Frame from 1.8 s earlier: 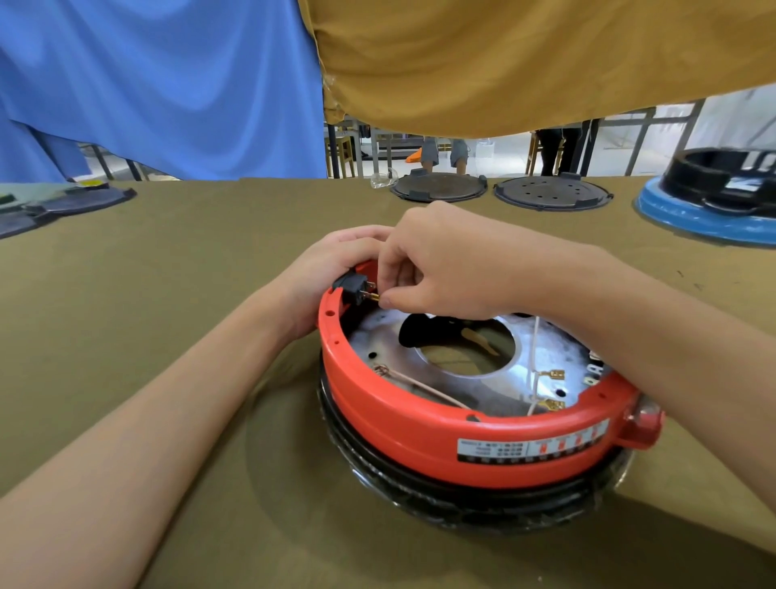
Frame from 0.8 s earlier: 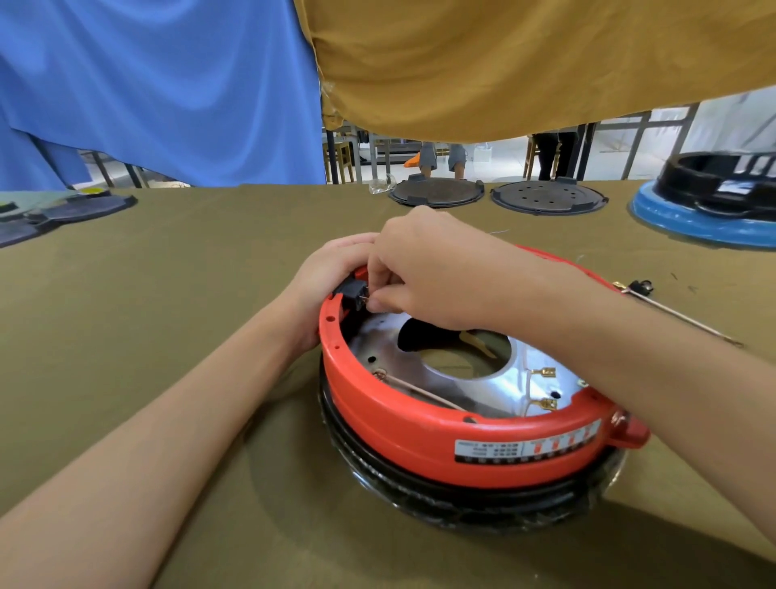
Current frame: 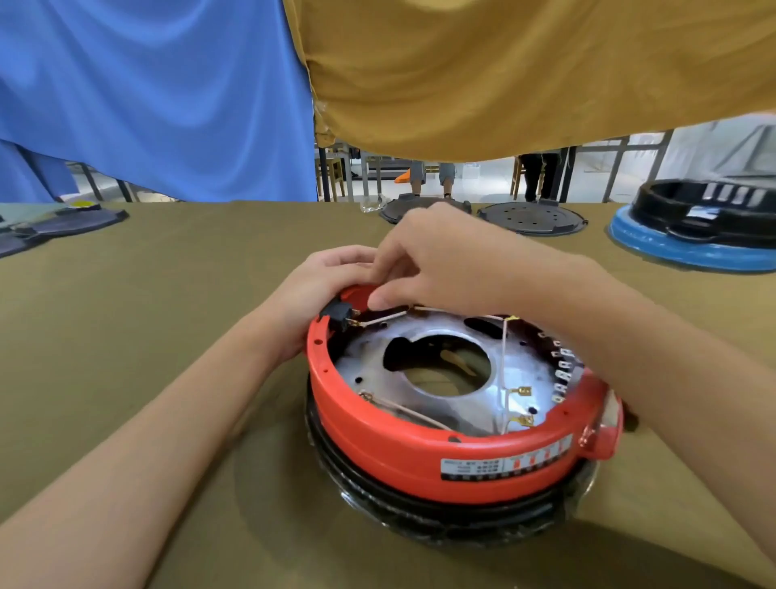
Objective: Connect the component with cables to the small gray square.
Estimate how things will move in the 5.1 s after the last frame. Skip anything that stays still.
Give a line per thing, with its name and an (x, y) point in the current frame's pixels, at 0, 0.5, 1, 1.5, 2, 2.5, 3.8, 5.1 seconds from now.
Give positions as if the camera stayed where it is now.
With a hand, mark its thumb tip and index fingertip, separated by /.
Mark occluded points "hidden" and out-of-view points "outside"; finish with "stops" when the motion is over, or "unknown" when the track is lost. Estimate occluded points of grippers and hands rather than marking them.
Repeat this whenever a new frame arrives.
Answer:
round red and black appliance housing: (451, 407) (426, 389) (426, 402) (409, 406) (430, 401) stops
white cable with brass terminals: (410, 311) (410, 311) (410, 311) (410, 311) (410, 311) (406, 337) (357, 347) (347, 344)
left hand: (377, 282)/(398, 272) (356, 286)/(381, 265) (358, 296)/(384, 269) (355, 289)/(375, 276) (364, 283)/(383, 263) (391, 320)/(401, 335) (374, 322)/(372, 310) (376, 332)/(374, 335)
right hand: (362, 303)/(370, 294) (489, 308)/(493, 284) (475, 300)/(475, 269) (430, 294)/(425, 263) (451, 287)/(445, 269) (452, 330)/(450, 327) (391, 317)/(385, 324) (387, 316)/(381, 320)

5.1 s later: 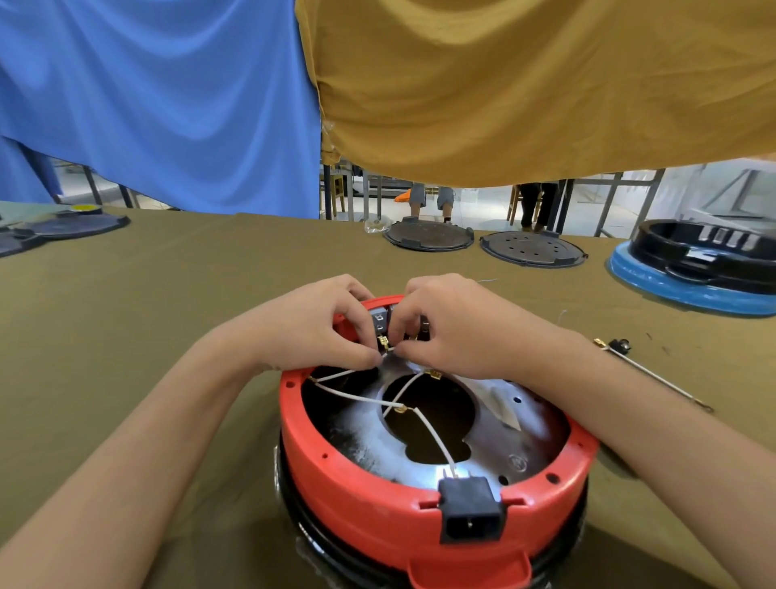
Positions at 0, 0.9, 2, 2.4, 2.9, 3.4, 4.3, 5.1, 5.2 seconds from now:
left hand: (383, 361)/(382, 365) (376, 345)/(381, 350) (382, 355)/(391, 299) (384, 358)/(394, 300) (381, 358)/(393, 300) (380, 359)/(392, 299) (383, 357)/(391, 295) (400, 354)/(391, 301) (401, 357)/(394, 298)

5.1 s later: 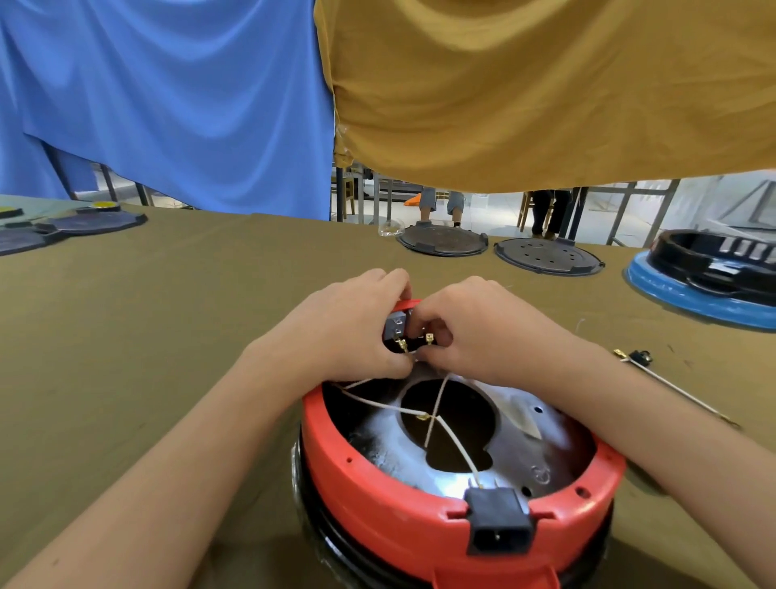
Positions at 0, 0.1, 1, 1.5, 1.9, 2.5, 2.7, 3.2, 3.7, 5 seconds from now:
white cable with brass terminals: (363, 383) (362, 383) (362, 394) (364, 389) (367, 392) (366, 391) (366, 392) (367, 391) (366, 390) (368, 364)
left hand: (419, 359)/(410, 305) (421, 362)/(414, 302) (415, 353)/(413, 305) (410, 345)/(408, 302) (411, 349)/(420, 308) (415, 346)/(410, 351) (417, 352)/(418, 352) (419, 350)/(415, 354) (417, 350)/(415, 354) (424, 351)/(414, 347)
right hand: (415, 347)/(411, 342) (414, 348)/(401, 350) (404, 343)/(407, 341) (411, 340)/(414, 337) (427, 340)/(428, 338) (420, 353)/(433, 355) (431, 347)/(423, 351) (432, 339)/(420, 354) (432, 341)/(420, 354) (426, 347)/(432, 352)

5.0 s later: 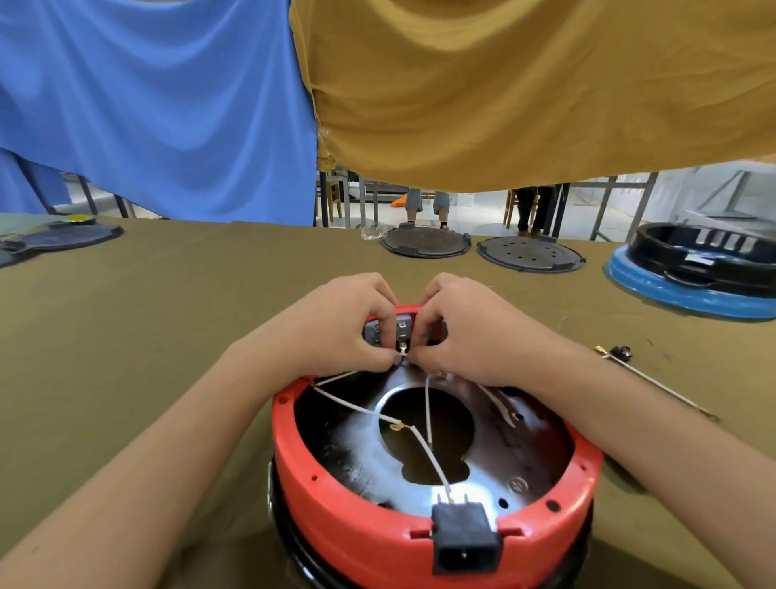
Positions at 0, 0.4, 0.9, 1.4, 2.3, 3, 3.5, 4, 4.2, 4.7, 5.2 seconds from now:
left hand: (403, 357)/(393, 355) (405, 354)/(390, 353) (400, 355)/(395, 348) (375, 348)/(403, 311) (382, 352)/(407, 316) (407, 355)/(418, 357) stops
right hand: (405, 353)/(411, 359) (407, 345)/(417, 354) (404, 346)/(411, 351) (407, 347)/(407, 351) (407, 354)/(405, 344) (401, 361)/(433, 365) (404, 361)/(442, 347) (412, 367)/(437, 351) (417, 367)/(430, 360) (422, 369)/(426, 362) (421, 370)/(424, 364)

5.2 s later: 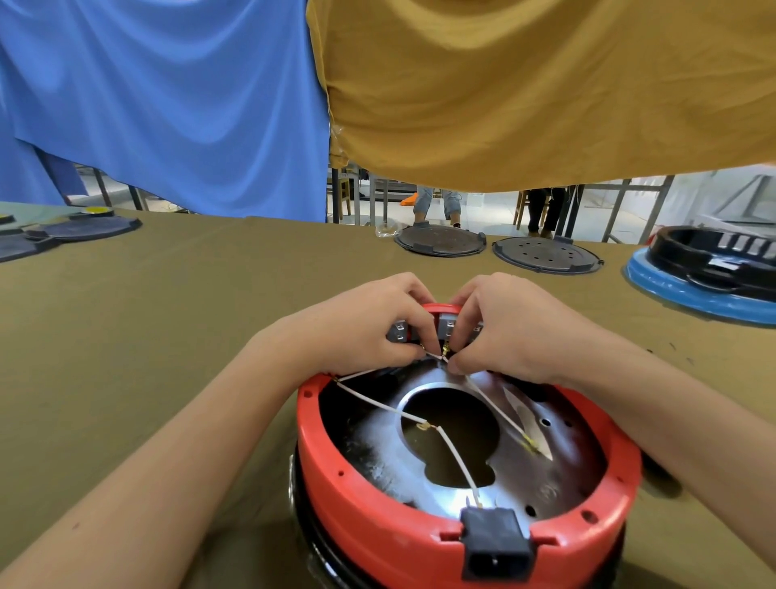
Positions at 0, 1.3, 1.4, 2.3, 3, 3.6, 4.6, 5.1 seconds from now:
left hand: (432, 356)/(444, 360) (427, 352)/(443, 356) (426, 353)/(444, 354) (434, 349)/(427, 313) (433, 349)/(426, 314) (433, 350)/(450, 305) (456, 362)/(459, 363) (442, 355)/(460, 337)
right hand: (444, 368)/(446, 362) (443, 358)/(442, 363) (443, 359)/(448, 366) (435, 352)/(452, 321) (433, 351)/(451, 321) (454, 299)/(444, 294) (471, 301)/(455, 307) (456, 332)/(485, 357)

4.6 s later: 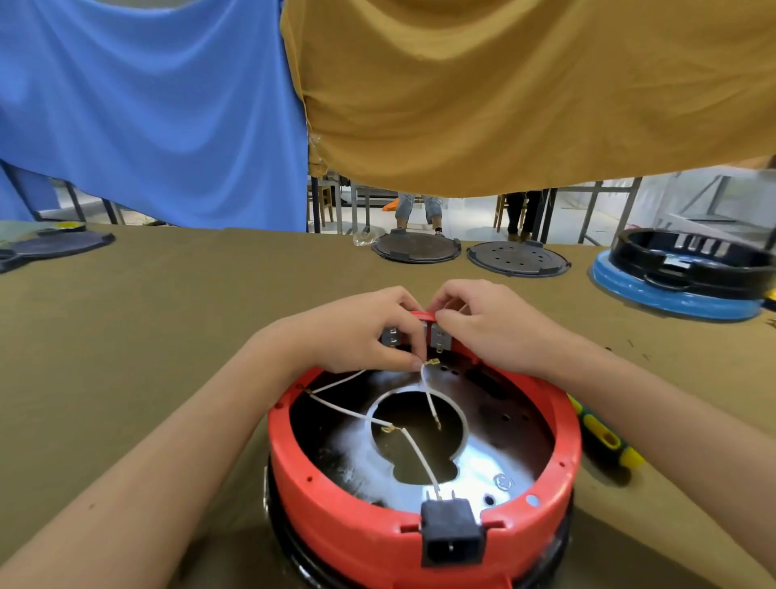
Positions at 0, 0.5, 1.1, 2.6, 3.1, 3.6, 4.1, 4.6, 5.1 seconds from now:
left hand: (424, 367)/(427, 368) (411, 361)/(427, 343) (419, 365)/(429, 364) (423, 361)/(428, 359) (431, 358)/(437, 316) (434, 353)/(433, 318) (414, 353)/(430, 315) (410, 351)/(430, 312) (385, 356)/(418, 311)
right hand: (437, 308)/(423, 314) (421, 339)/(449, 361) (429, 361)/(440, 368) (438, 359)/(451, 368) (430, 358)/(453, 311) (432, 343)/(456, 326) (428, 349)/(453, 330) (423, 352)/(449, 331) (413, 353)/(447, 330)

